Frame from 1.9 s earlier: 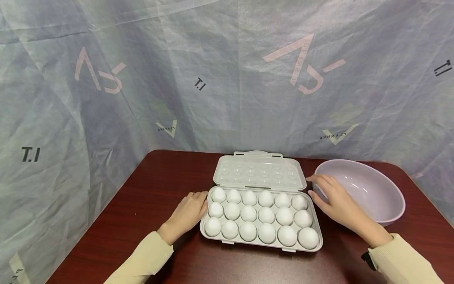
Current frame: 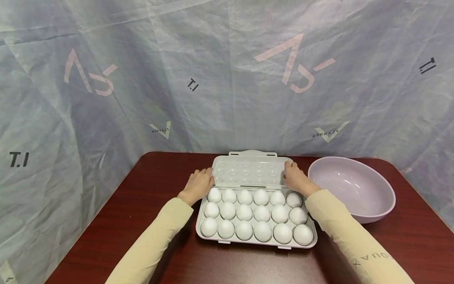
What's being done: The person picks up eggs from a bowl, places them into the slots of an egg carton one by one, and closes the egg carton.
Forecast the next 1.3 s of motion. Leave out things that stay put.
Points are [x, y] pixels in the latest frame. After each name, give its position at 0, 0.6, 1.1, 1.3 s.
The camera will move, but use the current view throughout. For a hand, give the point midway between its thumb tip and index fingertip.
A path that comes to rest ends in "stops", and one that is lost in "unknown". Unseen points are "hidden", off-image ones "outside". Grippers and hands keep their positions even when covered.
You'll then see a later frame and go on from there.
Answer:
right hand: [287, 171] [287, 166] [291, 159] [293, 157]

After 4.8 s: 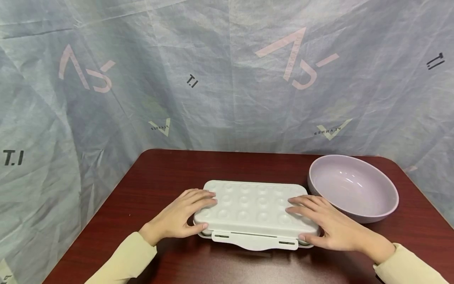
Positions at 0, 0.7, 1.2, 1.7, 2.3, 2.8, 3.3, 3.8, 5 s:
white plastic egg carton: [256, 214] [256, 215] [256, 215] [256, 215] [256, 215] [256, 215] [256, 206] stops
left hand: [212, 215] [216, 226] [216, 226] [216, 227] [216, 228] [217, 227] [219, 218] stops
right hand: [294, 225] [296, 235] [293, 236] [294, 235] [295, 239] [295, 239] [294, 229] [293, 228] [291, 232]

